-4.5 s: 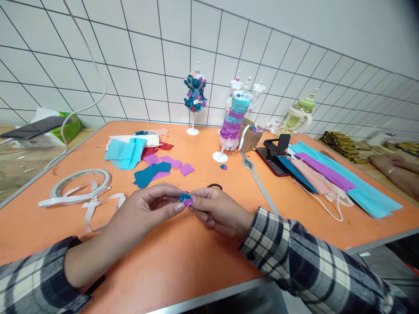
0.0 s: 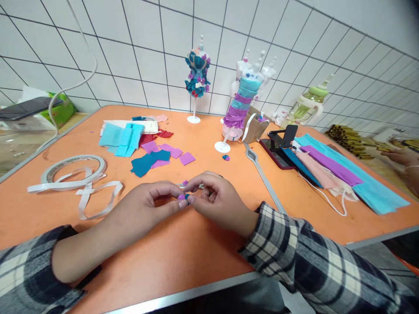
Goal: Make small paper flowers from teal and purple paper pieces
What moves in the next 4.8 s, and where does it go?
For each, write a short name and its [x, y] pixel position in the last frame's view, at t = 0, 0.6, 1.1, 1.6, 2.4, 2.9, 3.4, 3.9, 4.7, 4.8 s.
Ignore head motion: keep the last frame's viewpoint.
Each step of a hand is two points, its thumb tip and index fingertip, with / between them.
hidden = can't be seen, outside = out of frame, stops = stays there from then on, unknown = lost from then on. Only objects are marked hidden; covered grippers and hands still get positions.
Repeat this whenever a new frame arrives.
left hand: [190, 200]/[188, 204] [190, 199]/[189, 199] [188, 199]/[183, 204] [187, 198]/[181, 204] [187, 197]/[184, 200] [187, 197]/[184, 201] [189, 198]/[184, 202] [186, 197]/[182, 196] [185, 198]/[183, 200] [186, 199]/[184, 200]
right hand: [189, 200]/[186, 192] [186, 193]/[191, 191] [190, 195]/[192, 195] [189, 194]/[193, 194] [188, 195]/[187, 183] [188, 199]/[186, 193] [188, 198]/[190, 195] [185, 192]/[192, 194] [181, 196]/[188, 199] [178, 199]/[189, 201]

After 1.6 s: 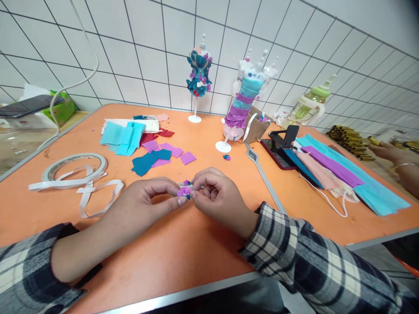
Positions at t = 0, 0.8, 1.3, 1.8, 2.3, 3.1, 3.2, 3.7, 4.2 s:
right hand: [190, 194]/[194, 193] [188, 195]/[187, 183] [188, 198]/[186, 192] [189, 198]/[191, 195] [186, 191]/[193, 193] [181, 195]/[189, 198] [179, 198]/[189, 200] [179, 197]/[190, 200] [184, 194]/[189, 194]

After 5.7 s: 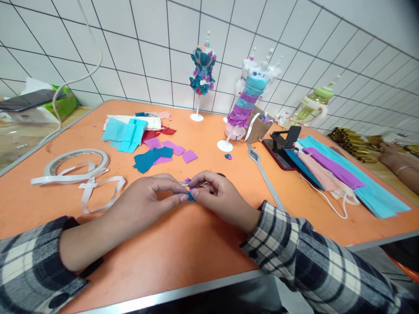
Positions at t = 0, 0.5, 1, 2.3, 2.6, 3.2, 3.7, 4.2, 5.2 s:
left hand: [189, 195]/[191, 198] [191, 198]/[188, 199] [185, 193]/[183, 197] [191, 198]/[185, 203] [188, 196]/[186, 200] [186, 193]/[182, 198] [190, 194]/[185, 197] [181, 191]/[186, 193] [187, 192]/[187, 180]
right hand: [188, 194]/[190, 192] [186, 194]/[190, 189] [188, 191]/[192, 191] [183, 200]/[188, 180] [183, 201]/[188, 181] [185, 195]/[188, 186] [187, 195]/[192, 188] [190, 188]/[191, 188] [189, 188]/[193, 188]

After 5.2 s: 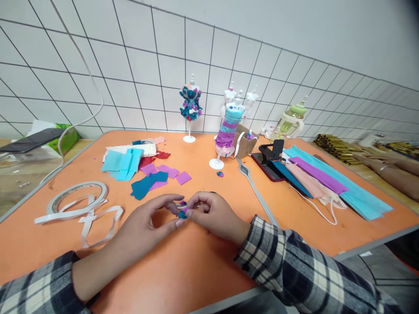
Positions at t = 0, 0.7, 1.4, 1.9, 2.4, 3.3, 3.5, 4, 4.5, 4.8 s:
teal and purple paper flower: [183, 215] [226, 173] stops
small purple and teal paper scrap: [183, 203] [183, 203] [183, 203] [183, 208] [184, 213] [248, 133] hidden hidden hidden hidden
black-handled scissors: [198, 206] [198, 206] [198, 206] [198, 206] [198, 206] [198, 206] [198, 206] [211, 198] [223, 193] [222, 193]
left hand: [183, 216]/[183, 203] [174, 202]/[174, 203] [152, 181]/[155, 181] [150, 180]/[153, 180] [146, 180]/[152, 181] [143, 180]/[150, 181] [144, 181]/[150, 182] [148, 185]/[153, 184] [140, 191]/[149, 182] [89, 196]/[71, 196]
right hand: [184, 211]/[189, 211] [230, 169]/[226, 170] [183, 204]/[177, 204] [176, 215]/[171, 218] [183, 212]/[187, 215] [253, 140]/[247, 140] [238, 170]/[231, 172] [225, 215]/[215, 207] [235, 199]/[227, 197] [234, 203]/[227, 195]

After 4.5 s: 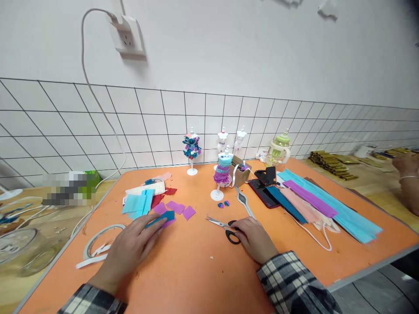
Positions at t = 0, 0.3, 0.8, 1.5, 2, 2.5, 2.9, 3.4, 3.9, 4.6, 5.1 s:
white tape roll with loose backing strip: [105, 242] [110, 242] [129, 239] [179, 248] [184, 238] [183, 241] [182, 237] [180, 233] [183, 239] [170, 226] [143, 229]
left hand: [157, 232]/[163, 222] [118, 239]/[104, 240] [120, 234]/[132, 239] [180, 241]/[187, 248] [185, 244]/[189, 246] [193, 256]/[190, 255] [187, 247]/[190, 248] [186, 248]/[190, 239] [189, 251]/[193, 240] [170, 238]/[178, 231] unknown
right hand: [236, 231]/[229, 229] [236, 234]/[229, 226] [230, 232]/[223, 225] [194, 231]/[189, 231] [187, 240]/[187, 232] [190, 240]/[189, 241] [197, 234]/[196, 237] [194, 232]/[202, 243] [192, 240]/[191, 244] [199, 246]/[203, 251] [236, 219]/[232, 215]

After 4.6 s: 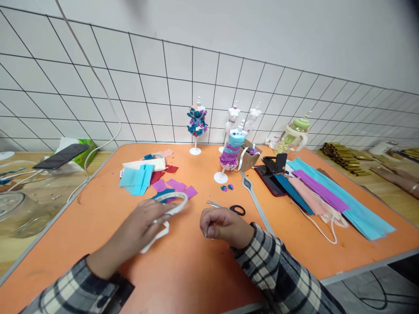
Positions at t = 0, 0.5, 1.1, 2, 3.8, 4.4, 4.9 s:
black-handled scissors: [227, 210] [227, 210] [226, 211] [228, 210] [234, 222] stops
white tape roll with loose backing strip: [169, 204] [139, 204] [103, 205] [107, 209] [107, 214] stops
dark teal paper piece: [154, 208] [154, 208] [154, 208] [154, 208] [154, 208] [155, 210] [164, 210]
purple paper square: [191, 192] [191, 192] [191, 192] [191, 192] [191, 192] [191, 192] [196, 205]
right hand: [201, 229]/[204, 234] [241, 203]/[236, 199] [237, 210]/[233, 212] [240, 206]/[236, 208] [209, 242]/[199, 241] [173, 228]/[171, 213] [200, 206]/[195, 194]

